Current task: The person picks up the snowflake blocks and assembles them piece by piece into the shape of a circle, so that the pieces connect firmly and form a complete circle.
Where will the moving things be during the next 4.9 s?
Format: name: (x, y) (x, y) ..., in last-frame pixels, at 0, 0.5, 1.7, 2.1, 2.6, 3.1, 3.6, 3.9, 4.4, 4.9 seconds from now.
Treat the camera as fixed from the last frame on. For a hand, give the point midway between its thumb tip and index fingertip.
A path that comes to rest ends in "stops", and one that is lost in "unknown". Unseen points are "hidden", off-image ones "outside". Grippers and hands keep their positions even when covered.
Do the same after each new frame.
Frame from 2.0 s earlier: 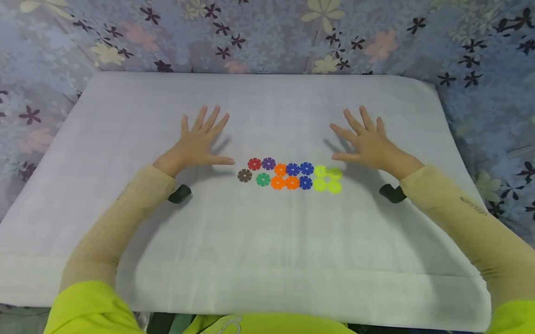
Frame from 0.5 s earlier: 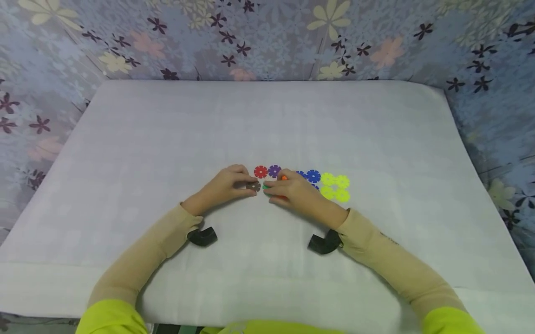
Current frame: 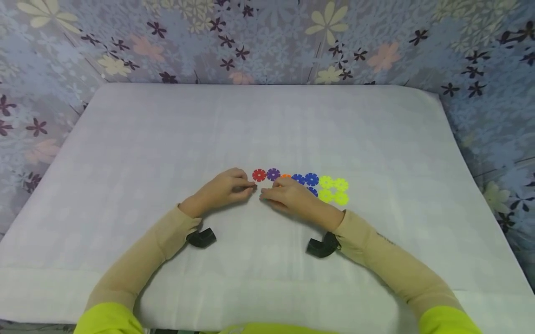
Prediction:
brown snowflake block: (250, 187) (249, 184) (259, 178) (260, 179) (260, 181) (259, 186) (259, 186) (259, 188) (259, 187) (260, 182)
green snowflake block: (267, 190) (269, 189) (274, 180) (274, 182) (274, 184) (273, 188) (273, 188) (273, 193) (273, 191) (273, 184)
left hand: (260, 189) (257, 184) (268, 180) (268, 181) (268, 185) (268, 188) (270, 189) (271, 190) (270, 190) (270, 185)
right hand: (271, 198) (278, 187) (285, 174) (284, 176) (284, 182) (284, 184) (282, 184) (281, 188) (280, 186) (283, 181)

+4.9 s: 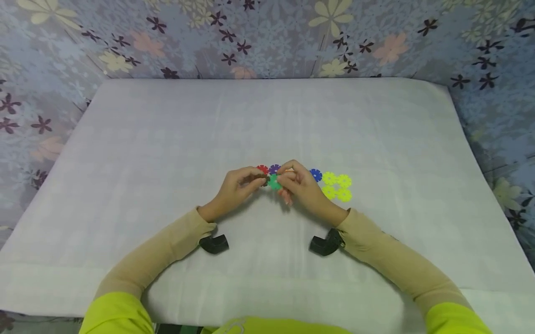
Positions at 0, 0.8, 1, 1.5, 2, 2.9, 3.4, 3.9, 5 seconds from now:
orange snowflake block: (288, 193) (288, 193) (288, 193) (288, 193) (288, 193) (288, 193) (288, 193) (288, 193) (284, 177)
right hand: (285, 178) (284, 184) (285, 187) (281, 186) (286, 181) (284, 193) (287, 175) (288, 181) (291, 180)

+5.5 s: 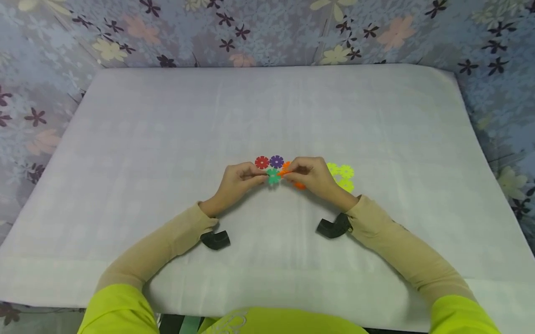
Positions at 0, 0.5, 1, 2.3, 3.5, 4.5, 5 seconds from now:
brown snowflake block: (262, 175) hidden hidden (255, 192) (261, 197) stops
green snowflake block: (273, 176) (267, 175) (268, 174) (262, 182) (266, 186) (268, 191) (267, 191)
orange snowflake block: (283, 173) (281, 171) (282, 171) (275, 176) (275, 176) (277, 183) (275, 181)
blue snowflake block: (319, 179) (319, 179) (319, 179) (319, 179) (316, 181) (287, 180) (286, 178)
left hand: (271, 179) (280, 175) (282, 175) (278, 175) (277, 177) (281, 181) (281, 179)
right hand: (292, 177) (289, 170) (292, 172) (309, 180) (316, 179) (296, 184) (300, 181)

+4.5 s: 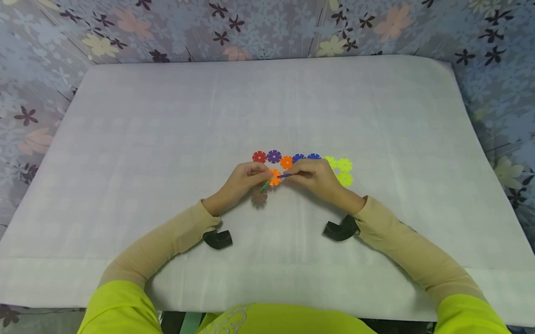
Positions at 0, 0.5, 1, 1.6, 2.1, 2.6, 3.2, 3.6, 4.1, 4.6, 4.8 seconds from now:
brown snowflake block: (259, 199) (259, 197) (254, 195) (254, 197) (255, 194) (258, 198) (260, 206) (255, 211) (258, 213) stops
green snowflake block: (266, 186) (264, 187) (261, 185) (261, 186) (261, 184) (263, 187) (263, 194) (258, 200) stops
orange snowflake block: (274, 178) (272, 177) (270, 176) (271, 178) (270, 175) (272, 178) (267, 184) (261, 189) stops
blue snowflake block: (284, 175) (283, 173) (282, 175) (281, 176) (281, 174) (282, 174) (275, 176) (271, 180) stops
orange snowflake block: (298, 176) (298, 176) (295, 175) (295, 171) (295, 171) (294, 174) (285, 169) (281, 172) stops
right hand: (294, 179) (297, 176) (298, 179) (299, 175) (301, 172) (298, 173) (295, 169) (299, 161) (296, 163) (302, 160) (300, 166)

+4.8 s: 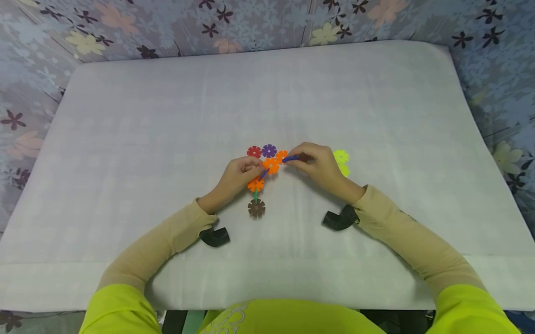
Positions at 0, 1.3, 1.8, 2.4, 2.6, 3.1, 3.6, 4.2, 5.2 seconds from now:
brown snowflake block: (257, 208) (262, 213) (263, 211) (256, 212) (261, 213) (266, 217) (259, 213) (262, 208) (276, 217)
green snowflake block: (256, 196) (260, 202) (260, 199) (255, 201) (258, 202) (261, 209) (251, 207) (253, 204) (268, 213)
orange snowflake block: (256, 185) (256, 190) (256, 188) (253, 190) (255, 190) (255, 196) (242, 197) (243, 195) (255, 206)
blue snowflake block: (263, 173) (263, 179) (261, 176) (258, 178) (262, 179) (258, 185) (243, 185) (242, 183) (252, 194)
orange snowflake block: (271, 166) (269, 168) (268, 167) (266, 169) (268, 169) (264, 175) (247, 176) (243, 173) (251, 183)
blue snowflake block: (291, 159) (278, 165) (279, 162) (277, 167) (280, 165) (272, 167) (253, 166) (247, 162) (257, 172)
orange snowflake block: (282, 157) (282, 161) (292, 155) (289, 162) (290, 162) (281, 161) (262, 158) (256, 152) (264, 162)
red snowflake block: (254, 152) (254, 152) (254, 152) (254, 152) (254, 152) (254, 152) (254, 152) (265, 168) (273, 159)
left hand: (272, 170) (271, 171) (269, 170) (269, 171) (270, 171) (270, 169) (265, 159) (258, 156) (268, 164)
right hand: (294, 161) (289, 164) (295, 156) (295, 163) (295, 163) (287, 162) (270, 165) (276, 173) (284, 162)

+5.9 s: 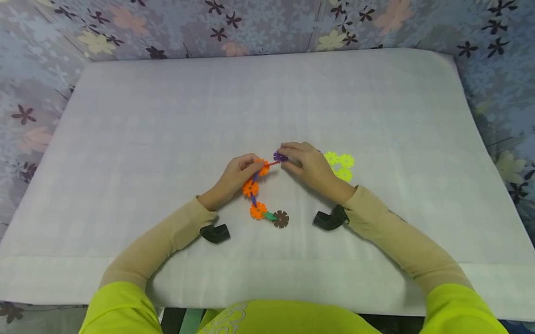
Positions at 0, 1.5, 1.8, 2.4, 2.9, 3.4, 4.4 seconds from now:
brown snowflake block: (281, 219) (290, 212) (292, 213) (290, 217) (293, 219) (302, 215) (309, 216)
green snowflake block: (270, 216) (279, 211) (281, 212) (279, 216) (282, 218) (291, 218) (297, 217)
orange snowflake block: (258, 211) (267, 208) (269, 209) (266, 212) (269, 215) (278, 219) (285, 215)
blue snowflake block: (253, 199) (261, 199) (262, 199) (261, 201) (263, 205) (270, 211) (276, 207)
orange snowflake block: (250, 188) (255, 188) (256, 188) (256, 190) (257, 193) (261, 203) (268, 197)
blue snowflake block: (256, 177) (259, 176) (260, 176) (260, 178) (261, 181) (261, 191) (269, 185)
orange snowflake block: (262, 168) (264, 167) (265, 167) (266, 169) (267, 171) (262, 180) (269, 174)
left hand: (269, 168) (270, 167) (271, 168) (272, 169) (273, 170) (275, 168) (285, 161)
right hand: (286, 162) (295, 154) (296, 154) (294, 157) (290, 155) (291, 161) (330, 159)

